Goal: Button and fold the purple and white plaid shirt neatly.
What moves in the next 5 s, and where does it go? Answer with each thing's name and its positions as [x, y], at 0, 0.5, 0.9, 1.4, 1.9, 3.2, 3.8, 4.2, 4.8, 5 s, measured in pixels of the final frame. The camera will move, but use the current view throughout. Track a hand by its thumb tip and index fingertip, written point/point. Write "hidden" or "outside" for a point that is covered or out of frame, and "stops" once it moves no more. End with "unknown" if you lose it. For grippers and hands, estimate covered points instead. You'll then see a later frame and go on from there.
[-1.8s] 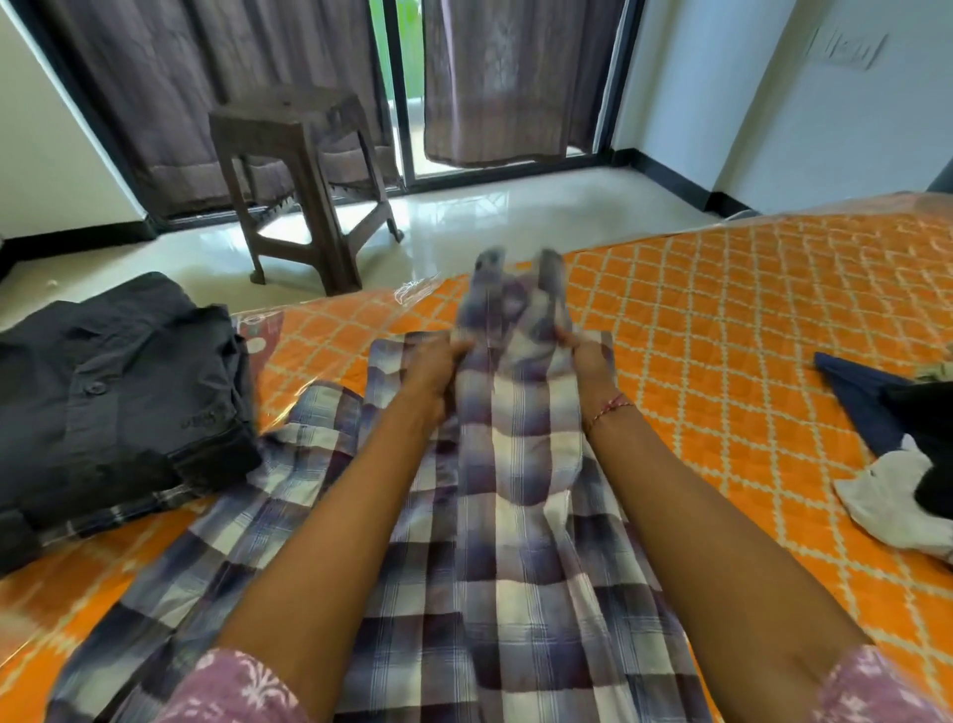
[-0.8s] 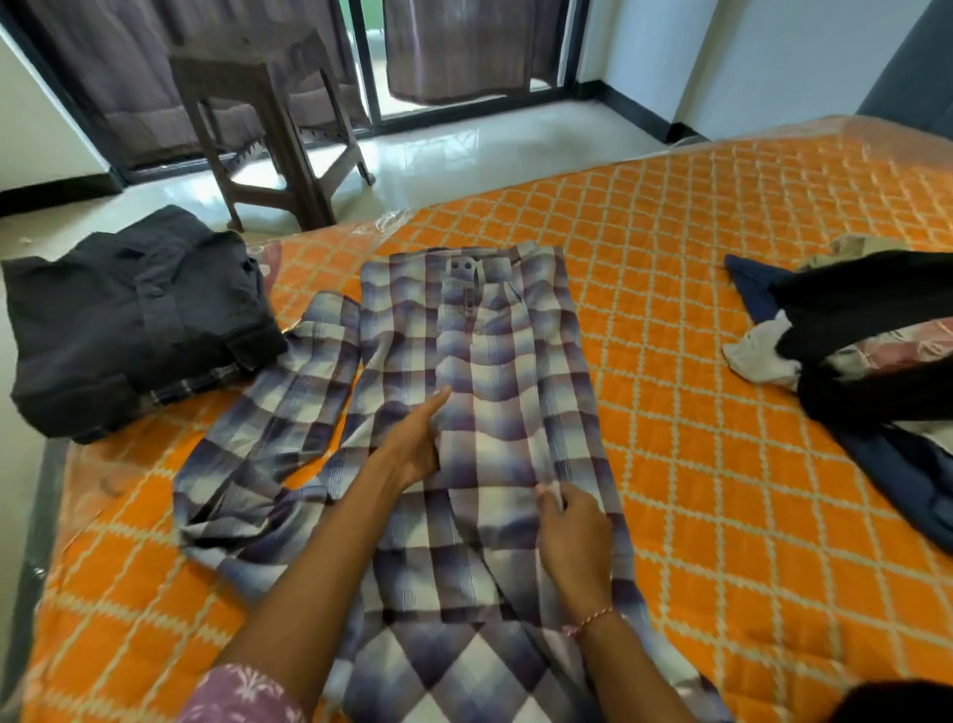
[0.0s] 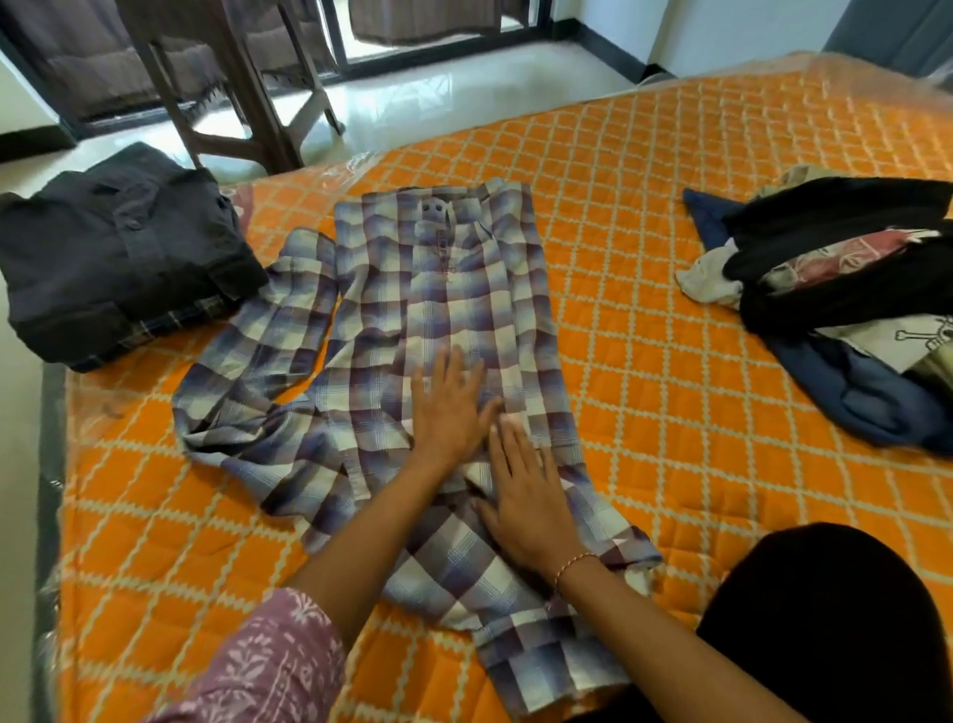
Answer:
purple and white plaid shirt: [424, 395] [437, 420] [446, 433] [447, 394] [436, 362] [461, 324] [465, 409] [491, 409] [518, 454] [514, 451]
left hand: [495, 403]/[470, 360] [554, 456]/[530, 400] [583, 505]/[541, 419] [243, 411]/[182, 436] [264, 388]/[234, 352] [482, 347]/[466, 307] [387, 387]/[360, 394] [538, 451]/[533, 431] [486, 579]/[496, 495] [443, 549]/[432, 478]
right hand: [482, 489]/[501, 443] [527, 577]/[534, 542] [564, 427]/[572, 409] [363, 429]/[359, 404] [346, 358]/[342, 341] [480, 254]/[509, 246] [406, 345]/[411, 313] [449, 410]/[437, 351] [638, 441]/[682, 403] [517, 532]/[494, 457]

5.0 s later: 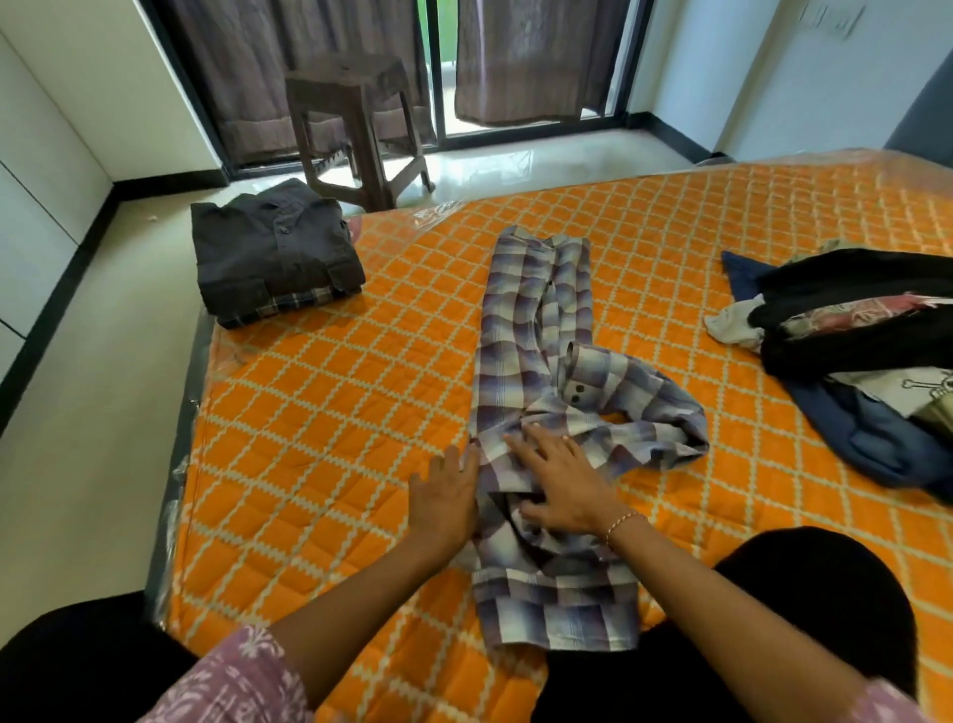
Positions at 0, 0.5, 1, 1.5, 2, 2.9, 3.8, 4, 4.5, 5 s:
purple and white plaid shirt: [536, 425] [536, 446] [539, 442] [528, 430] [523, 430] [548, 414] [544, 399] [542, 397] [540, 389] [605, 417]
left hand: [468, 495]/[467, 437] [476, 549]/[511, 511] [499, 476]/[474, 457] [543, 461]/[531, 424] [551, 491]/[538, 449] [622, 501]/[621, 453] [642, 418]/[640, 412] [652, 407]/[647, 404] [726, 355]/[726, 366] [709, 293]/[707, 301]
right hand: [530, 491]/[520, 428] [607, 510]/[596, 500] [548, 510]/[544, 500] [641, 408]/[694, 389] [729, 402]/[711, 395] [795, 330]/[769, 333] [766, 374]/[754, 367] [759, 378]/[752, 391] [745, 361]/[735, 358] [771, 328]/[766, 343]

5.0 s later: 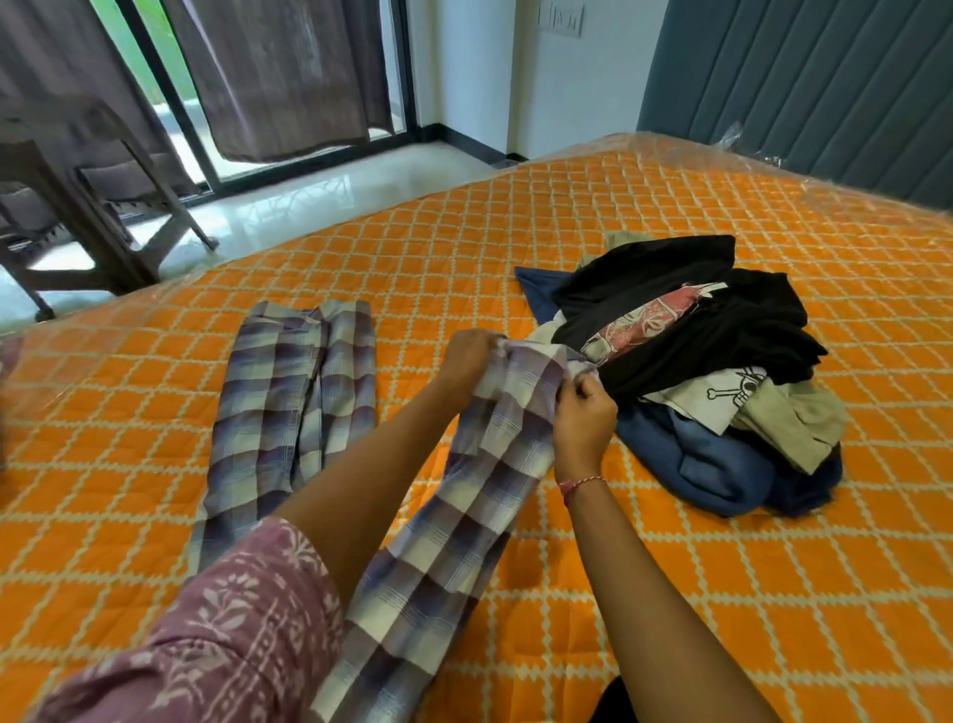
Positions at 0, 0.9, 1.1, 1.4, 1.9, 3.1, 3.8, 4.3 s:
purple and white plaid shirt: [402, 552] [410, 521] [405, 495] [379, 507] [304, 483] [257, 639] [295, 509] [300, 478]
left hand: [489, 342]/[493, 350] [497, 301]/[493, 297] [472, 278]/[474, 265] [452, 310]/[442, 286] [252, 353]/[290, 354] [233, 485]/[236, 491] [240, 418]/[248, 411] [254, 326]/[280, 342]
right hand: [563, 371]/[559, 397] [517, 378]/[480, 386] [524, 349]/[502, 355] [486, 321]/[463, 331] [239, 300]/[302, 315] [281, 498]/[284, 487] [300, 349]/[289, 356] [292, 348]/[305, 349]

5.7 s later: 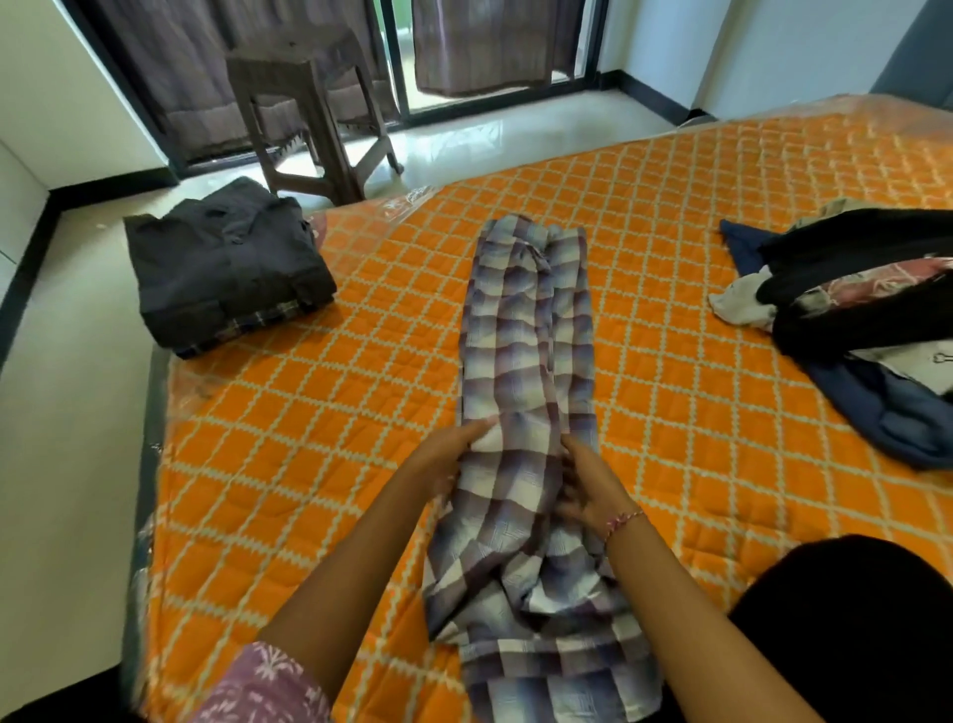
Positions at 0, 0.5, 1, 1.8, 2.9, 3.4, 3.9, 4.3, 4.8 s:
purple and white plaid shirt: [521, 462] [529, 471] [535, 455] [523, 472] [524, 348] [519, 453] [519, 483] [519, 496] [520, 524]
left hand: [495, 413]/[496, 434] [477, 453]/[473, 482] [501, 442]/[468, 446] [484, 474]/[466, 443] [503, 235]/[503, 227] [455, 408]/[482, 373] [493, 438]/[498, 398] [460, 471]/[476, 428] [440, 568]/[484, 522]
right hand: [549, 434]/[536, 448] [565, 453]/[569, 483] [589, 446]/[598, 433] [524, 468]/[525, 445] [559, 241]/[560, 233] [567, 437]/[562, 379] [529, 445]/[526, 391] [557, 479]/[541, 431] [575, 595]/[542, 532]

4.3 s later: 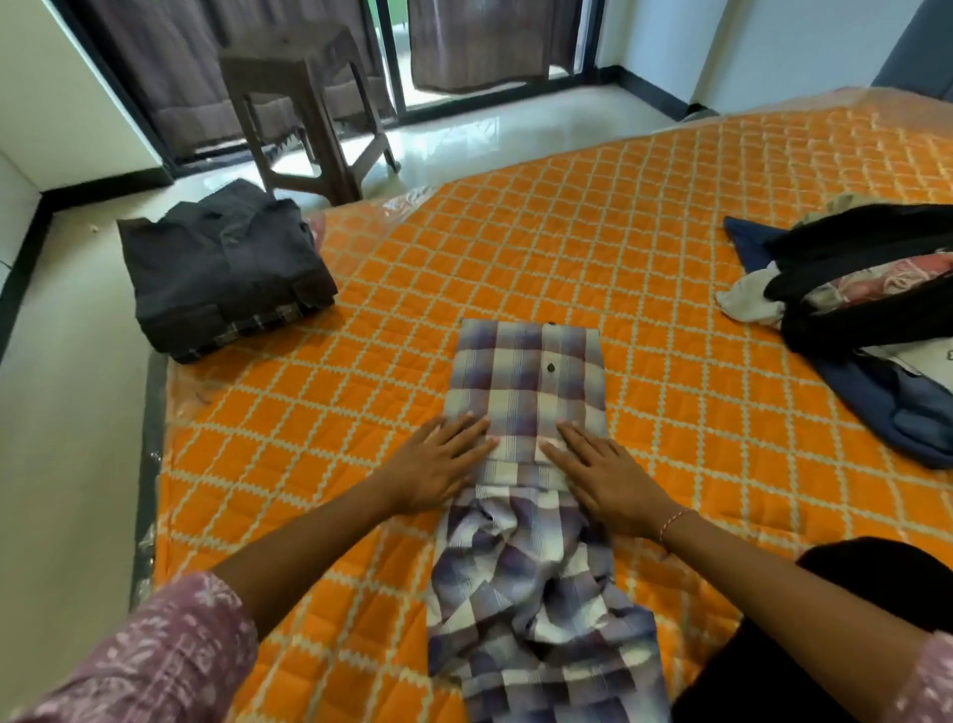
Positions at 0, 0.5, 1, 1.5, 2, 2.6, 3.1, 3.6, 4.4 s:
purple and white plaid shirt: [529, 507] [530, 538] [547, 472] [540, 420] stops
left hand: [468, 482]/[483, 437] [450, 582]/[493, 534] [497, 489]/[512, 475] [504, 362]/[490, 374] [508, 363]/[510, 336] [529, 309]/[531, 330] [608, 345]/[600, 340] [554, 292]/[528, 294] [488, 401]/[492, 416]
right hand: [567, 488]/[550, 439] [589, 609]/[553, 543] [603, 464]/[594, 463] [589, 374]/[573, 383] [573, 348]/[565, 333] [527, 337]/[522, 329] [584, 380]/[601, 413] [611, 399]/[625, 406] [573, 414]/[567, 413]

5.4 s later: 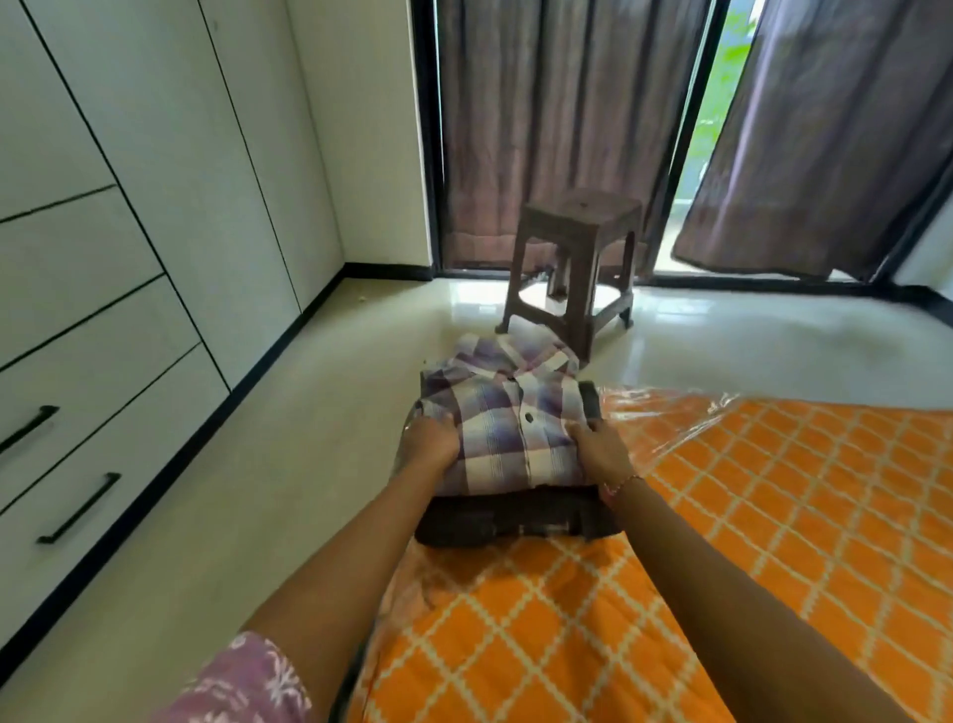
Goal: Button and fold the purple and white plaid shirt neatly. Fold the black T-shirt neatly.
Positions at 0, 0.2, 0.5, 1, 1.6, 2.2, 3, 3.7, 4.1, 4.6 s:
left hand: [444, 409]/[428, 419] [443, 405]/[433, 410] [449, 411]/[445, 395] outside/[801, 657] outside outside outside unknown
right hand: [572, 426]/[573, 429] [596, 418]/[593, 411] [620, 455]/[635, 430] outside outside outside outside unknown

